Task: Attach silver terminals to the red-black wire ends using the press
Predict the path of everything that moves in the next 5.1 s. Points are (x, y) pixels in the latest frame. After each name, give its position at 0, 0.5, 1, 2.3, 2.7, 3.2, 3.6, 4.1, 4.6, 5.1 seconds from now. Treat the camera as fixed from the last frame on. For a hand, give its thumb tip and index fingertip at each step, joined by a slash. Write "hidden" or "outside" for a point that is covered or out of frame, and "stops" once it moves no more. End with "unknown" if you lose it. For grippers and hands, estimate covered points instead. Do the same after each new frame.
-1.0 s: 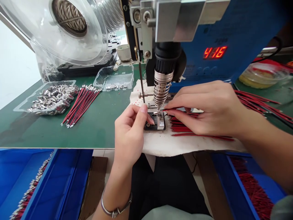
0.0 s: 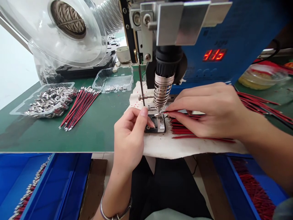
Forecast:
left hand: (145, 108)/(148, 126) (146, 107)/(148, 126) (149, 105)/(147, 126) (146, 102)/(145, 125) (144, 103)/(147, 124) stops
right hand: (169, 111)/(167, 116) (168, 110)/(168, 114) (169, 109)/(169, 115) (169, 112)/(171, 118) (167, 113)/(170, 118) (168, 109)/(171, 113) stops

